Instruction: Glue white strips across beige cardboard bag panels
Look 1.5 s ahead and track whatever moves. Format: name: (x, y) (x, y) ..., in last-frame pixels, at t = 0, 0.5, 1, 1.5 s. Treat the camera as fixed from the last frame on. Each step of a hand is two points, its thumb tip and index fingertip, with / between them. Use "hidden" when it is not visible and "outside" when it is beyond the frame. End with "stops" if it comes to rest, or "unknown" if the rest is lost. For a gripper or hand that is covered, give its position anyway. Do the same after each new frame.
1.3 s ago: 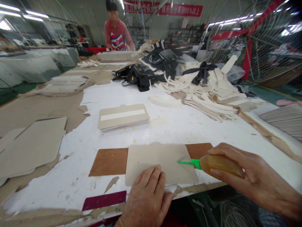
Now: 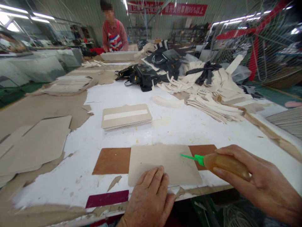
glue bottle with green nozzle: (222, 165) (178, 160) (173, 161) (168, 161)
right hand: (213, 169)/(215, 157) (172, 162)/(174, 156) (167, 165)/(169, 160) (164, 161)/(165, 160)

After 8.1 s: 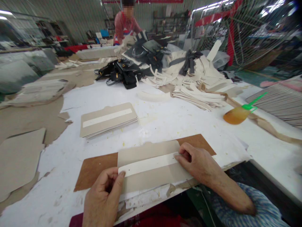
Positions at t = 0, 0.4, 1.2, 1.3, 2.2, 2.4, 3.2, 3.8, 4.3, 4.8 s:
beige cardboard panel: (151, 165) (151, 165) (151, 165) (151, 165) (151, 165) (151, 165) (151, 165) (153, 167) (148, 161) (141, 151)
white strip: (149, 164) (153, 166) (153, 165) (153, 165) (152, 164) (152, 165) (150, 164) (153, 165) (147, 157) (140, 147)
left hand: (122, 171)/(120, 174) (122, 197)/(125, 196) (118, 171)/(120, 176) (118, 171)/(120, 176) (118, 171)/(120, 171) (118, 172)/(123, 166) (151, 202)/(141, 167) (136, 197)/(123, 176) unknown
right hand: (178, 156)/(182, 157) (177, 157)/(181, 161) (178, 159)/(183, 162) (179, 158)/(183, 161) (178, 157)/(181, 162) (177, 157)/(176, 159) (185, 172)/(163, 160) (194, 167)/(182, 159) unknown

